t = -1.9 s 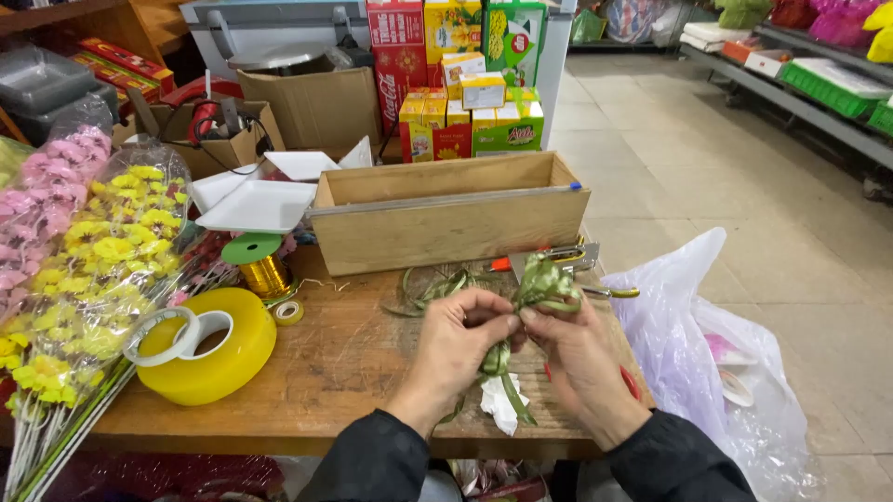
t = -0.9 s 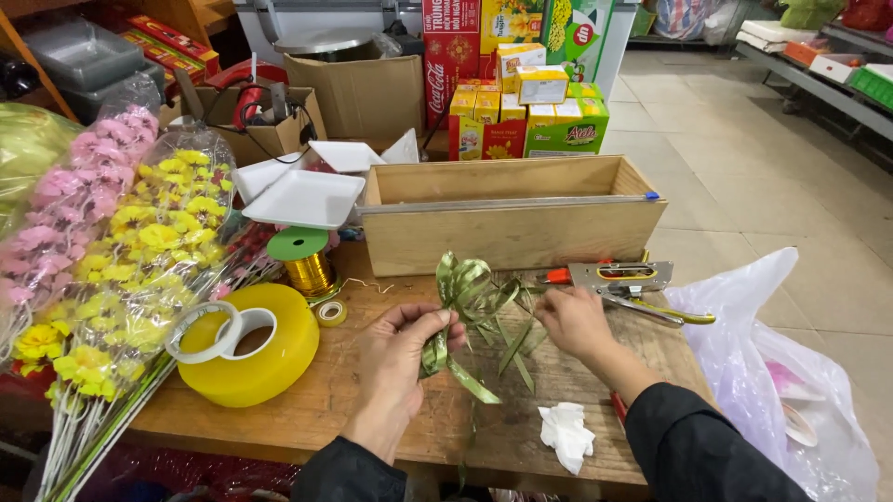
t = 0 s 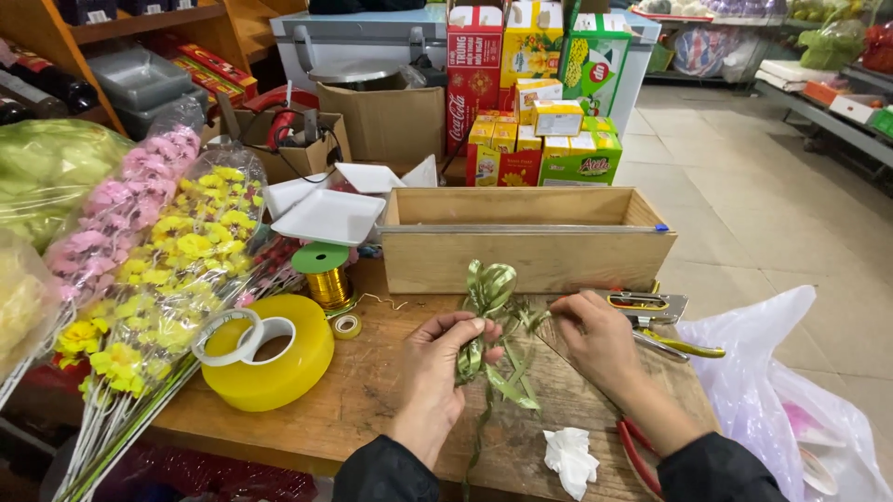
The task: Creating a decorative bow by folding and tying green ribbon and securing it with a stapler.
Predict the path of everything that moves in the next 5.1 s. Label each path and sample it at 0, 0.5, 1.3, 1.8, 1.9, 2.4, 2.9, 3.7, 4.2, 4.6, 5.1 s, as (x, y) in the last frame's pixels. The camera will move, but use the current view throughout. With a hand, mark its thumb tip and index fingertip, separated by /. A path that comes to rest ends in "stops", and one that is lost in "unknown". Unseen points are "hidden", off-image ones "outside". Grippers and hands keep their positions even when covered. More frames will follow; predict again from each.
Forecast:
green ribbon bow: (484, 307) (519, 319) (513, 320) (529, 335) (541, 346) (561, 406) (532, 351) (530, 350) (533, 356) (552, 340) (562, 330)
short green ribbon strip: (539, 323) (552, 322) (542, 356) hidden hidden hidden hidden hidden hidden (616, 410) (578, 452)
left hand: (484, 322)/(478, 317) (516, 338)/(503, 331) (506, 333)/(495, 323) (519, 352)/(514, 344) (529, 367)/(526, 362) (545, 409)/(552, 409) (516, 359)/(516, 355) (517, 361)/(517, 351) (522, 362)/(519, 356) (543, 361)/(541, 358) (549, 360)/(544, 341)
right hand: (560, 319)/(553, 313) (565, 323)/(567, 323) (569, 370)/(554, 347) (565, 375)/(579, 373) (557, 376)/(572, 371) (566, 376)/(577, 374) (567, 396)/(561, 378) (548, 391)/(539, 362) (564, 376)/(556, 370) (601, 291)/(598, 289) (550, 352)/(564, 356)

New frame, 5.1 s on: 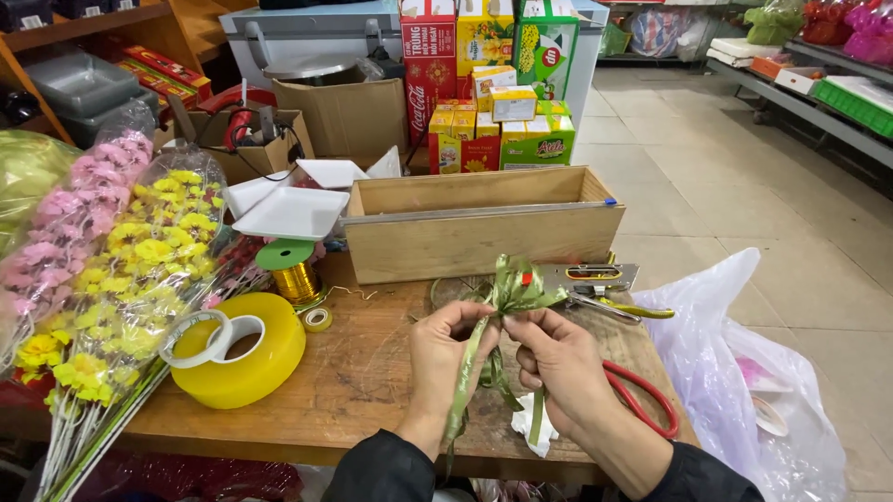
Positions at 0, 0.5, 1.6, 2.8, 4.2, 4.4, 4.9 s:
green ribbon bow: (513, 300) (519, 322) (524, 328) (512, 344) (524, 407) (541, 417) (516, 401)
left hand: (503, 329)/(497, 311) (501, 335)/(506, 323) (508, 319)/(507, 305) (500, 330)/(502, 329) (518, 381)/(524, 370) (536, 390)/(538, 387) (514, 373)/(504, 367)
right hand: (505, 321)/(517, 324) (512, 336)/(508, 339) (516, 321)/(525, 317) (516, 340)/(516, 329) (535, 381)/(516, 361) (551, 358)/(556, 363) (544, 384)/(535, 357)

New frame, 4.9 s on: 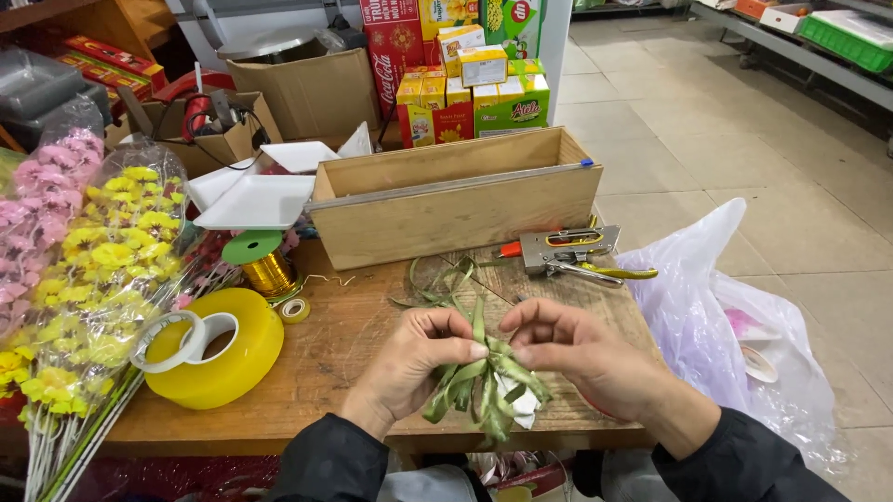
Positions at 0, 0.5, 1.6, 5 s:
green ribbon bow: (487, 379) (481, 401) (493, 428) (555, 419)
left hand: (485, 351)/(473, 345) (479, 371)/(466, 364) (496, 396)/(480, 388) (547, 371)/(569, 354)
right hand: (515, 360)/(505, 332) (520, 373)/(508, 343) (535, 320)/(526, 332) (706, 394)/(686, 392)

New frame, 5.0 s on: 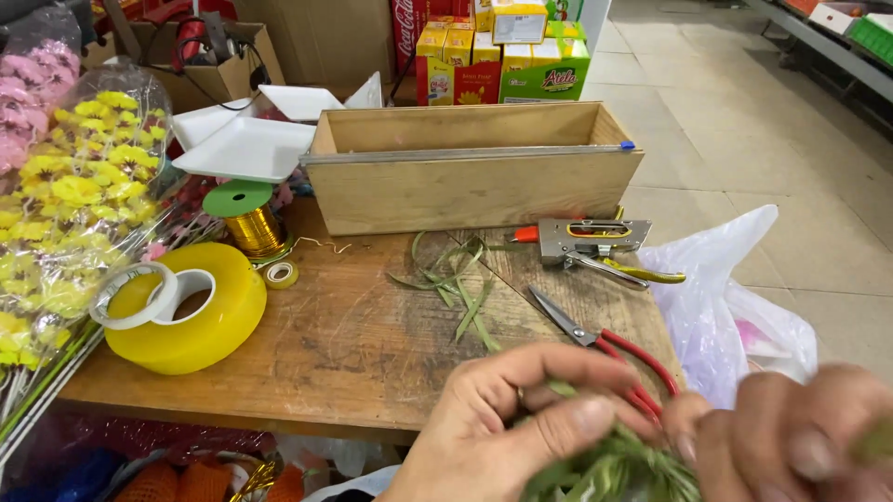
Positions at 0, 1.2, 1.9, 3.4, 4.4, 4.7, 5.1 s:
green ribbon bow: (614, 471) (577, 487) (571, 482) (512, 312) (517, 314) (528, 315) (527, 308)
short green ribbon strip: hidden (651, 326) (606, 338) hidden hidden hidden hidden
left hand: (613, 410)/(639, 386) (597, 459)/(565, 395) (569, 435)/(548, 416) (495, 315)/(510, 303) (519, 313)/(511, 305) (485, 305)/(489, 270) (508, 307)/(497, 273)
right hand: (851, 478)/(816, 468) (666, 367)/(669, 397) (623, 370)/(624, 388) (556, 341)/(538, 300) (545, 338)/(530, 294) (542, 347)/(549, 348) (542, 342)/(526, 323)

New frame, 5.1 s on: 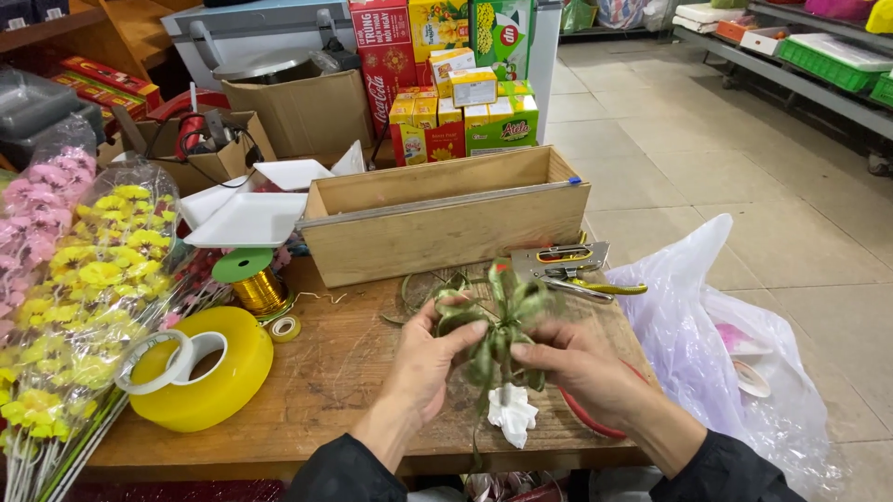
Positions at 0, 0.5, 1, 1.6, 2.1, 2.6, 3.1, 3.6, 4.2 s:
green ribbon bow: (498, 326) (509, 338) (519, 328) (506, 345) (499, 343) (546, 304) (492, 335) (478, 320) (441, 324)
red-handled scissors: (583, 407) (583, 407) (583, 407) (583, 407) (583, 407) (583, 407) (583, 407) (558, 387) (534, 399)
left hand: (482, 328)/(471, 300) (491, 336)/(473, 293) (476, 320)/(472, 295) (485, 328)/(457, 317) (490, 336)/(484, 329) (484, 365)/(486, 336) (452, 352)/(455, 328) (454, 342)/(447, 297) (448, 331)/(424, 270)
right hand: (514, 353)/(499, 340) (516, 344)/(515, 326) (523, 326)/(530, 324) (526, 335)/(529, 330) (514, 351)/(518, 333) (561, 307)/(562, 299) (546, 339)/(558, 304) (580, 388)/(587, 391) (576, 383)/(543, 374)

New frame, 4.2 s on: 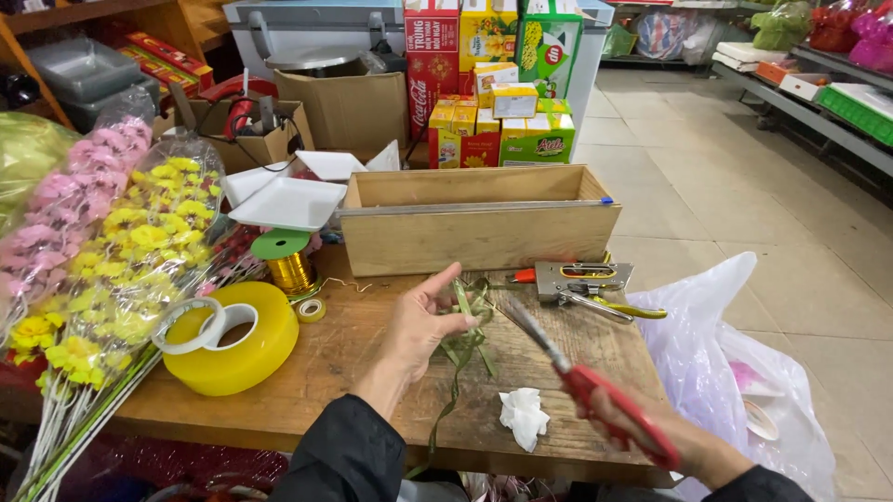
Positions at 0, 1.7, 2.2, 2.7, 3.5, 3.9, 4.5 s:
green ribbon bow: (469, 318) (52, 484) outside hidden hidden hidden hidden
long green ribbon length: (446, 404) hidden hidden hidden (425, 441) (658, 247) (498, 304)
left hand: (476, 326)/(457, 265) outside outside outside (467, 405)/(440, 256) (268, 392)/(303, 396) (469, 285)/(479, 333)

